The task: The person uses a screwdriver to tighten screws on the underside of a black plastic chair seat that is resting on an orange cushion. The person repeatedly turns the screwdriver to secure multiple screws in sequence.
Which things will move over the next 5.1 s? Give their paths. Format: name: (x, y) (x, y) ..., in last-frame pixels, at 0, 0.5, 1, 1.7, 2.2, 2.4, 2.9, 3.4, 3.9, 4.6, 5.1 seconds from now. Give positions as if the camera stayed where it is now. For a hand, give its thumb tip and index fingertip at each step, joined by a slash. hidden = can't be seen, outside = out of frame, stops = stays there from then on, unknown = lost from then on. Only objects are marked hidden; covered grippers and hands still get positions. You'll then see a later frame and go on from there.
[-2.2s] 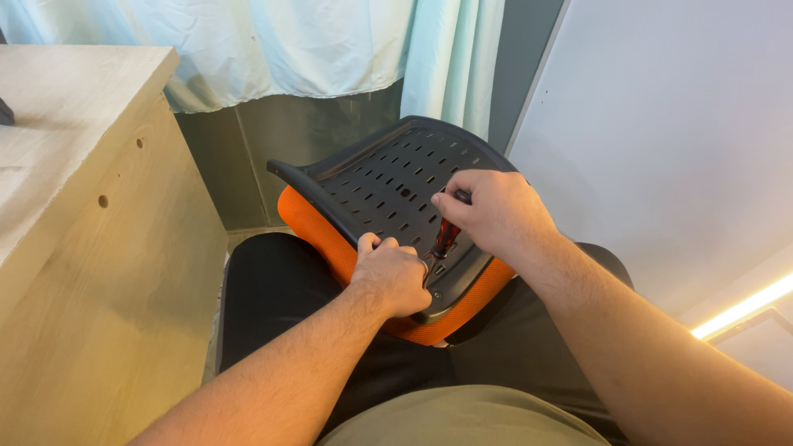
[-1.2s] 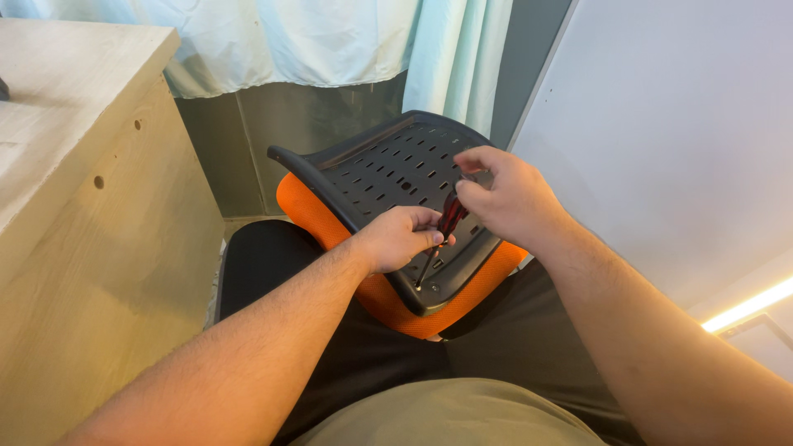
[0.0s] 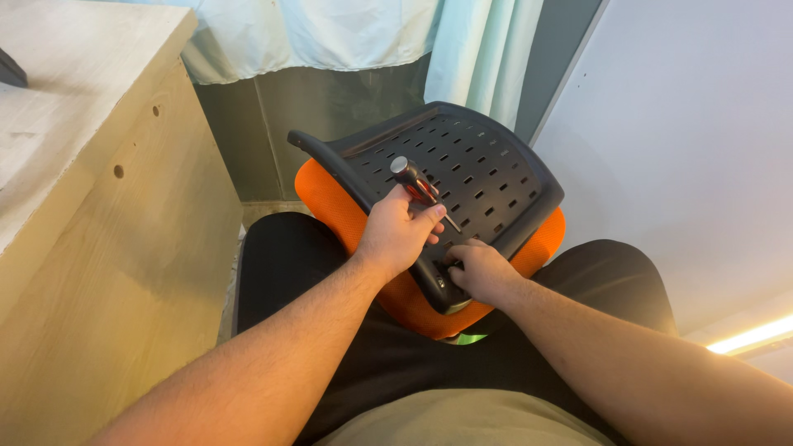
red and black screwdriver: (425, 192) (396, 173) (401, 176) (357, 161) (356, 159) (352, 160) (353, 167) (375, 179) (365, 216) (410, 212) (404, 213)
orange mesh cushion: (430, 232) (430, 232) (435, 233) (423, 240) (414, 237) (418, 237) (426, 237) (430, 237) (425, 237) (435, 242) (434, 242)
left hand: (442, 209)/(437, 201) (417, 187)/(409, 183) (418, 182)/(412, 181) (378, 165)/(371, 166) (377, 169)/(365, 165) (374, 168)/(363, 166) (376, 179)/(362, 174) (396, 195)/(384, 187) (380, 211)/(379, 214) (427, 221)/(418, 211) (422, 221)/(417, 212)
right hand: (454, 273)/(450, 262) (468, 265)/(460, 264) (478, 232)/(464, 232) (446, 250)/(462, 241) (494, 245)/(511, 239) (508, 240)/(526, 236) (508, 210)/(504, 208) (470, 202)/(463, 208) (518, 198)/(512, 203) (472, 238)/(468, 238) (502, 222)/(542, 210)

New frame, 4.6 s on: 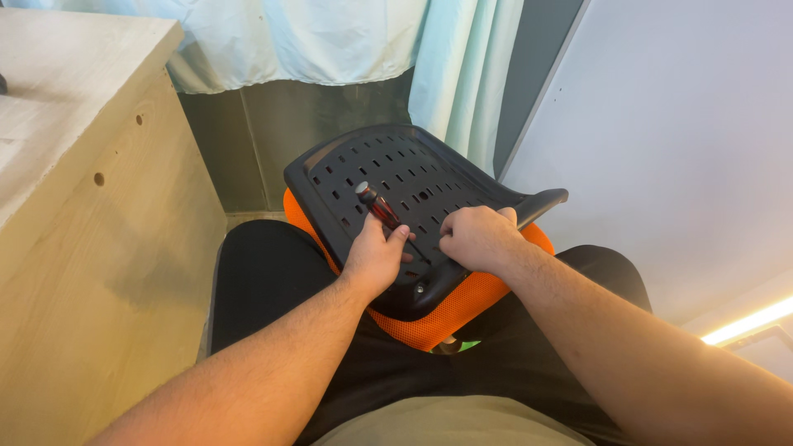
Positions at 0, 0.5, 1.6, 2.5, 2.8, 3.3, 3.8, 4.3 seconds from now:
red and black screwdriver: (389, 219) (383, 221) (436, 219) (469, 220) (457, 236) (449, 237) (440, 238) (431, 236)
left hand: (405, 229)/(397, 219) (400, 228)/(396, 220) (439, 242)/(435, 221) (424, 283)/(419, 281) (405, 288)/(406, 284) (417, 294)/(416, 287) (424, 293)/(418, 291) (426, 291)/(417, 291)
right hand: (448, 244)/(446, 244) (477, 229)/(516, 216) (464, 224)/(482, 176) (480, 197)/(489, 172) (466, 217)/(484, 172) (454, 217)/(460, 182) (440, 226)/(437, 195) (427, 214)/(419, 175)

